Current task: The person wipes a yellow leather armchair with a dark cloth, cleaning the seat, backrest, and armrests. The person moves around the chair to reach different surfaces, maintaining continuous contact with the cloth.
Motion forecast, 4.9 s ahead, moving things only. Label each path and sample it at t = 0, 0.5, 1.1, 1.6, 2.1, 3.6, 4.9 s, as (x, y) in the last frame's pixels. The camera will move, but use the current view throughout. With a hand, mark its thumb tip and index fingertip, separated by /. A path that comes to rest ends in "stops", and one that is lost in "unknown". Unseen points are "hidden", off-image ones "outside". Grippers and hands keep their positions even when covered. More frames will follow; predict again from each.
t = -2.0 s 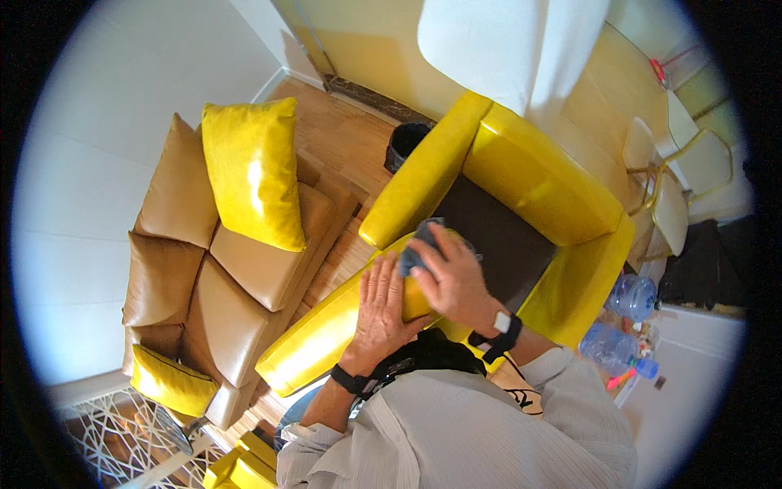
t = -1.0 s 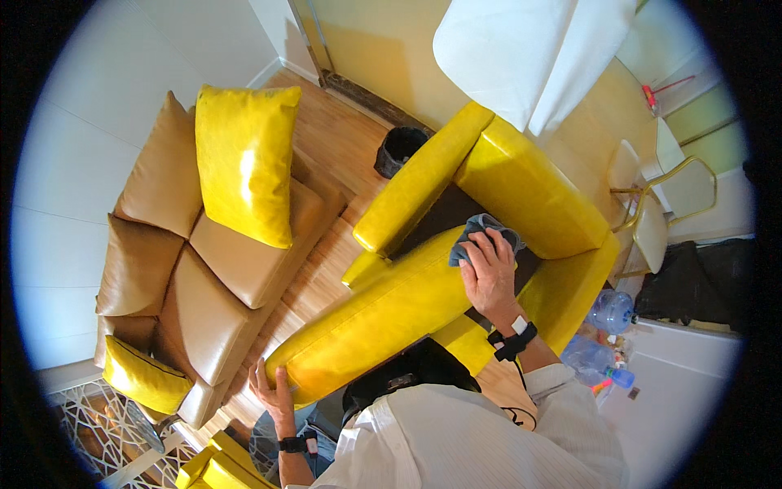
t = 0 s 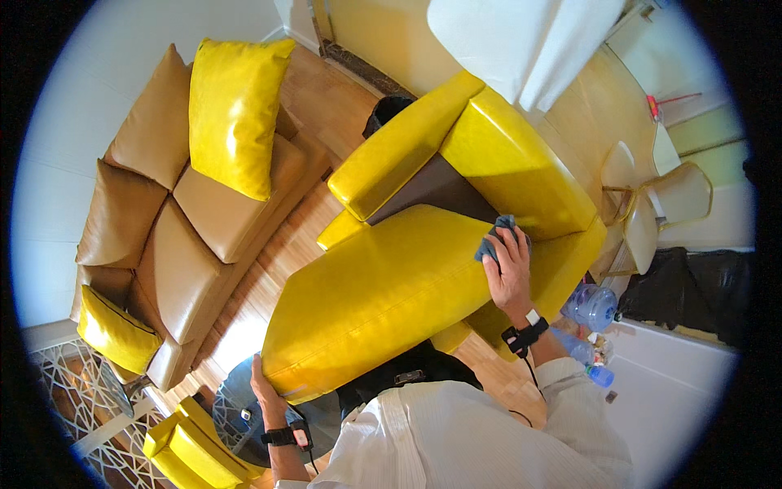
dark gray cloth: (500, 238) (451, 261) (481, 272) (444, 305) (472, 325) (442, 254) (421, 236)
yellow leather seat cushion: (381, 300) (398, 302) (402, 313) (398, 311) (402, 313) (401, 308) (395, 307)
left hand: (254, 356)/(269, 350) (286, 363)/(295, 355) (302, 381)/(306, 369) (315, 396)/(310, 384) (311, 388)/(304, 383) (430, 314)/(408, 287) (409, 303)/(380, 284)
right hand: (489, 256)/(491, 240) (430, 288)/(428, 271) (459, 297)/(462, 282) (430, 332)/(429, 310) (453, 351)/(454, 328) (431, 271)/(430, 257) (416, 253)/(410, 242)

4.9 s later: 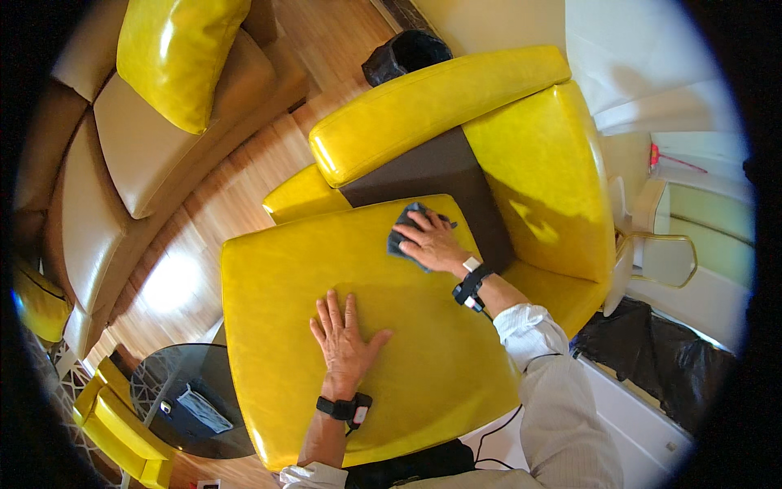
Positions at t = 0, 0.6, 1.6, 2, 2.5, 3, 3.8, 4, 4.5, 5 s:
dark gray cloth: (414, 231) (420, 233) (493, 376) (426, 360) (396, 301) (361, 241) (360, 225) (315, 232) (249, 253) (242, 286)
yellow leather seat cushion: (364, 328) (368, 328) (383, 335) (374, 335) (368, 334) (358, 332) (355, 336) (352, 336) (349, 331) (357, 330)
right hand: (402, 254)/(395, 234) (404, 248)/(400, 228) (485, 398)/(480, 378) (415, 386)/(405, 364) (385, 332)/(378, 304) (350, 265)/(347, 240) (348, 240)/(348, 218) (304, 247)/(302, 224) (243, 270)/(238, 256) (237, 310)/(233, 297)

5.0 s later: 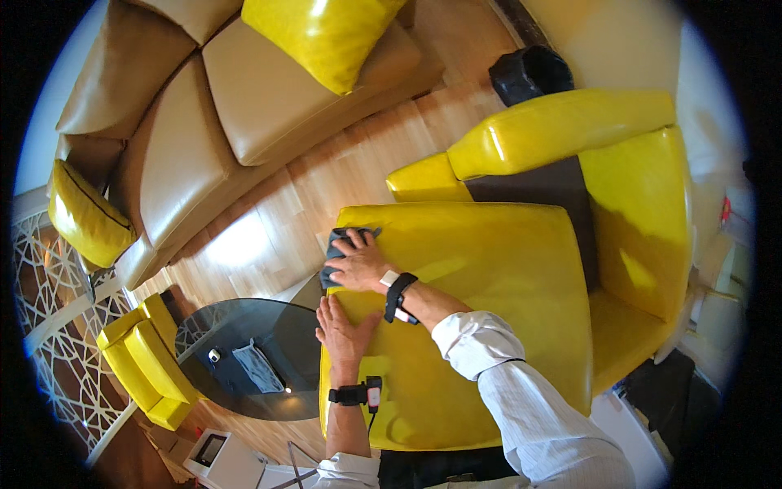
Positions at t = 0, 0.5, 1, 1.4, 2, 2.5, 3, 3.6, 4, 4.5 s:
dark gray cloth: (345, 254) (424, 234) (412, 242) (393, 266) (441, 279) (461, 293) (558, 290) (493, 276) (474, 286) (354, 280)
left hand: (378, 315)/(330, 297) (385, 315)/(352, 290) (358, 317)/(336, 295) (356, 311)/(337, 293) (408, 314)/(398, 292) (427, 315)/(413, 291) (475, 334)/(463, 303) (421, 314)/(403, 285) (398, 311)/(380, 285) (346, 329)/(324, 306)
right hand: (335, 276)/(331, 264) (409, 250)/(409, 229) (393, 257)/(392, 239) (377, 286)/(376, 265) (426, 297)/(424, 275) (438, 314)/(443, 289) (542, 298)/(549, 278) (475, 294)/(476, 271) (457, 308)/(452, 286) (344, 303)/(335, 284)

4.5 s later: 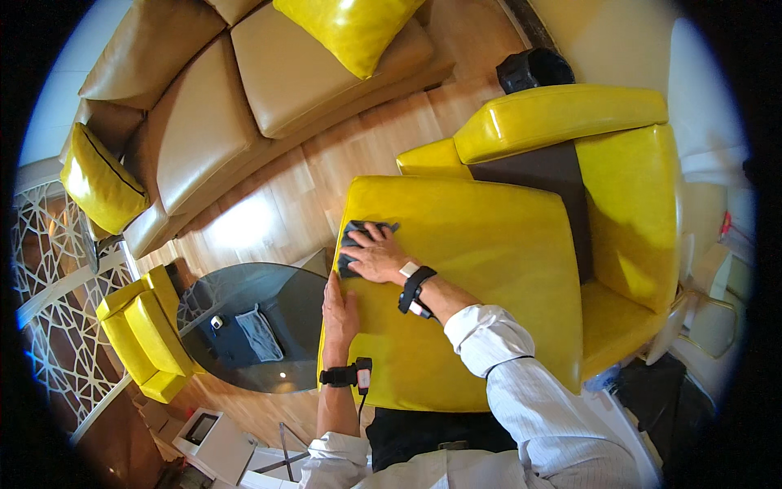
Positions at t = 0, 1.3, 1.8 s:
dark gray cloth: (362, 247) (412, 267) (401, 282)
left hand: (351, 291)/(332, 269) (350, 292)/(336, 276) (353, 294)/(348, 279)
right hand: (351, 268)/(343, 251) (395, 288)/(394, 263) (383, 306)/(378, 286)

